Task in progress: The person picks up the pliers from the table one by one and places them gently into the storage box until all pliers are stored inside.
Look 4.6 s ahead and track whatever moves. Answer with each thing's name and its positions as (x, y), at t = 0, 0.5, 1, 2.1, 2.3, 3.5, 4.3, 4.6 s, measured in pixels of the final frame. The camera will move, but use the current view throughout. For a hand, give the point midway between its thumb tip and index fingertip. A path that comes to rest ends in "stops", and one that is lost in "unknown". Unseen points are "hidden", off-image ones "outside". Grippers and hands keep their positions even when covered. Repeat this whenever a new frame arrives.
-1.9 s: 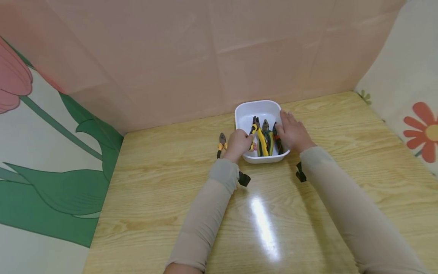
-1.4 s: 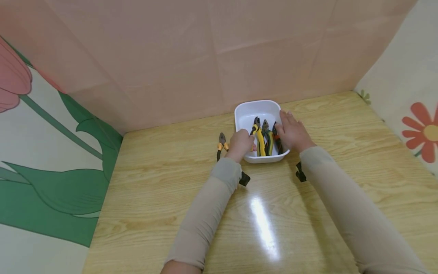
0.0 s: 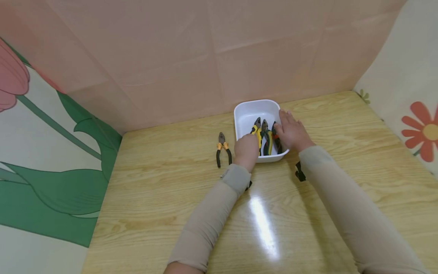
left hand: (261, 143) (263, 145) (263, 144) (264, 137) (266, 139) (256, 134) (243, 133) (236, 135)

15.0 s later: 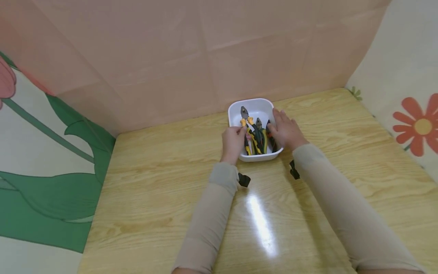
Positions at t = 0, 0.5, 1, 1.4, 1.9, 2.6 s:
orange and black pliers: (247, 122) (250, 125) (250, 127) (253, 130) stops

